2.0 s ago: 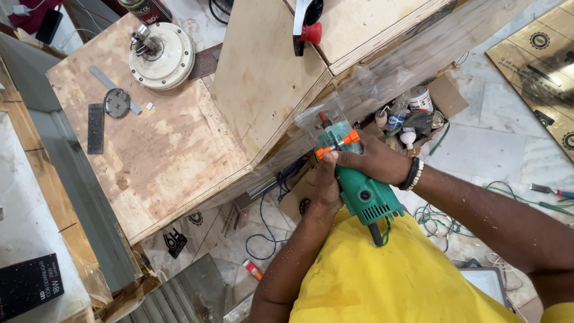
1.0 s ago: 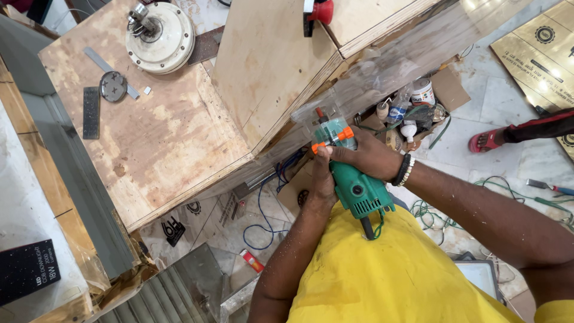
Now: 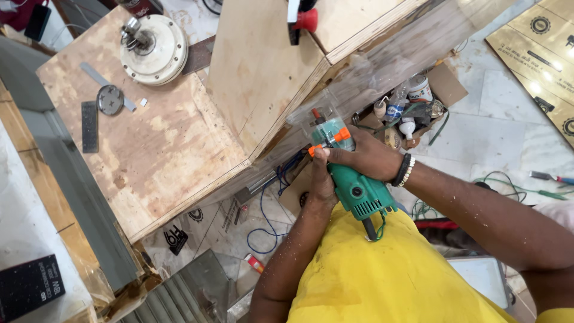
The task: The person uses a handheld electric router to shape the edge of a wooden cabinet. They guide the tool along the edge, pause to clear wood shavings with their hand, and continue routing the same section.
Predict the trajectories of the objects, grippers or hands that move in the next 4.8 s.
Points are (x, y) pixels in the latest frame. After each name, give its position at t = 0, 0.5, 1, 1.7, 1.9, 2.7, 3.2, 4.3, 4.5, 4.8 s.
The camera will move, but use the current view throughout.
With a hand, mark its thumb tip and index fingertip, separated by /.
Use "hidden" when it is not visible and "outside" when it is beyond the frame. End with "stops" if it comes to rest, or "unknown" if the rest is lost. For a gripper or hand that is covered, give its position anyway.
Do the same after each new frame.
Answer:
green handheld electric router: (344, 167) (356, 164) (373, 160) (378, 159) (377, 159) (350, 169) (391, 164) (425, 134) (422, 136) (418, 141)
left hand: (315, 152)/(345, 134) (322, 148)/(356, 133) (338, 141)/(371, 129) (345, 138)/(380, 127) (342, 140)/(375, 128) (319, 154)/(349, 136) (313, 132)/(324, 122) (281, 119)/(287, 111) (278, 119)/(282, 112) (275, 130)/(285, 120)
right hand: (325, 155)/(325, 140) (337, 150)/(339, 134) (351, 145)/(347, 131) (358, 141)/(353, 127) (356, 141)/(349, 127) (331, 155)/(338, 139) (390, 144)/(374, 146) (428, 115)/(400, 125) (426, 118)/(398, 125) (422, 121)/(394, 131)

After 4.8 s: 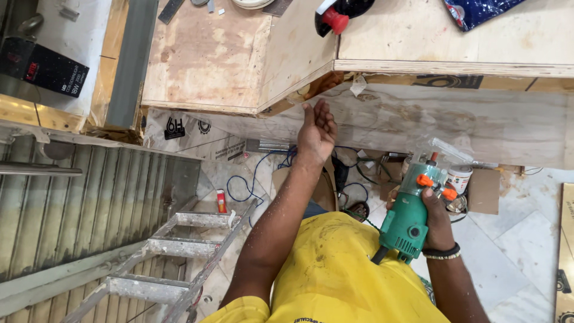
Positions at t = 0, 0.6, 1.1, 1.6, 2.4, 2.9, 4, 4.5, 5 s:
green handheld electric router: (413, 205) (407, 212) (373, 238) (377, 223) (380, 180) (380, 170) (371, 177) (369, 178) (366, 178)
left hand: (307, 103)/(322, 103) (356, 91)/(336, 48) (360, 109)/(355, 56) (323, 133)/(323, 131) (371, 159)/(386, 163) (377, 145)/(388, 148) (366, 152)/(386, 157) (362, 151)/(386, 160) (360, 150)/(383, 161)
right hand: (429, 190)/(402, 183) (427, 198)/(396, 193) (395, 232)/(364, 219) (390, 214)/(374, 205) (377, 167)/(374, 156) (377, 161)/(373, 148) (362, 157)/(373, 141) (360, 160)/(373, 148) (357, 159)/(372, 146)

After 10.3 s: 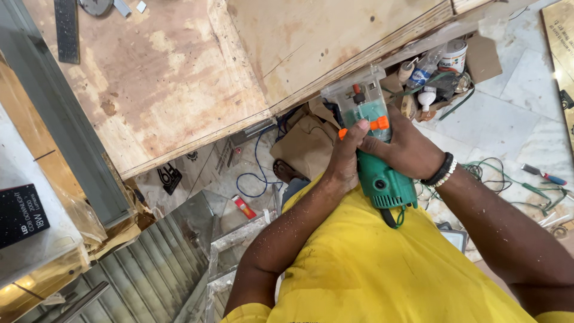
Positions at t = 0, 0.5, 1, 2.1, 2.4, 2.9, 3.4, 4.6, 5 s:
green handheld electric router: (375, 152) (375, 150) (391, 137) (400, 135) (400, 137) (388, 140) (385, 139) (437, 133) (439, 144)
left hand: (362, 124)/(380, 122) (361, 122)/(380, 118) (378, 107)/(397, 106) (390, 107)/(404, 103) (389, 108)/(405, 106) (376, 112)/(392, 109) (373, 110)/(391, 106) (343, 82)/(357, 72) (343, 77)/(352, 65)
right hand: (361, 142)/(367, 114) (361, 139)/(365, 110) (379, 127)/(383, 93) (386, 125)/(391, 99) (387, 125)/(389, 99) (374, 130)/(380, 101) (373, 129)/(377, 102) (437, 120)/(423, 116) (433, 134)/(438, 115)

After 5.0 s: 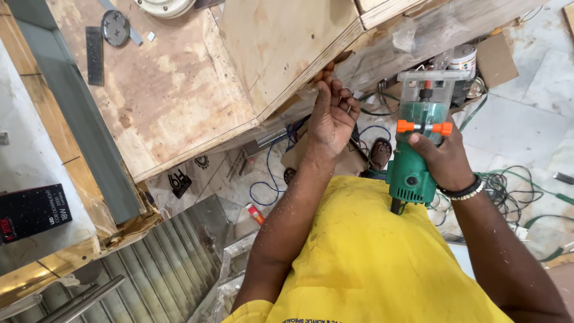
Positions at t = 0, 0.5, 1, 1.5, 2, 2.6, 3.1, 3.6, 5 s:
green handheld electric router: (419, 145) (418, 150) (417, 153) (418, 152) (414, 153) (411, 152) (410, 146) (404, 150) (393, 141)
left hand: (320, 86)/(329, 74) (318, 79)/(343, 63) (307, 71)/(361, 44) (369, 80)/(347, 72) (370, 50)/(343, 20) (344, 81)/(314, 34) (334, 79)/outside (389, 33)/outside (311, 90)/(318, 96)
right hand: (410, 136)/(417, 117) (408, 143)/(411, 123) (409, 145)/(414, 121) (409, 146)/(410, 125) (405, 146)/(410, 122) (400, 147)/(403, 126) (403, 143)/(403, 128) (395, 145)/(398, 121) (382, 139)/(383, 113)

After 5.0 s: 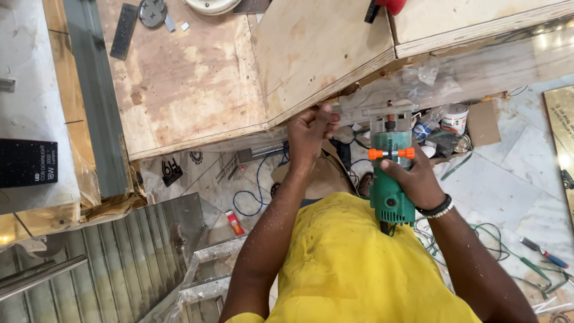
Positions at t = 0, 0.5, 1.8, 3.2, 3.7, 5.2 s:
green handheld electric router: (392, 169) (403, 170) (409, 162) (400, 191) (378, 209) (361, 179)
left hand: (327, 109)/(332, 116) (327, 105)/(333, 112) (331, 100)/(336, 103) (386, 83)/(356, 71) (423, 76)/(397, 58) (345, 182)/(352, 180)
right hand: (383, 164)/(387, 142) (396, 163)/(400, 147) (403, 154)/(397, 149) (395, 180)/(392, 168) (372, 200)/(387, 179) (360, 175)/(372, 152)

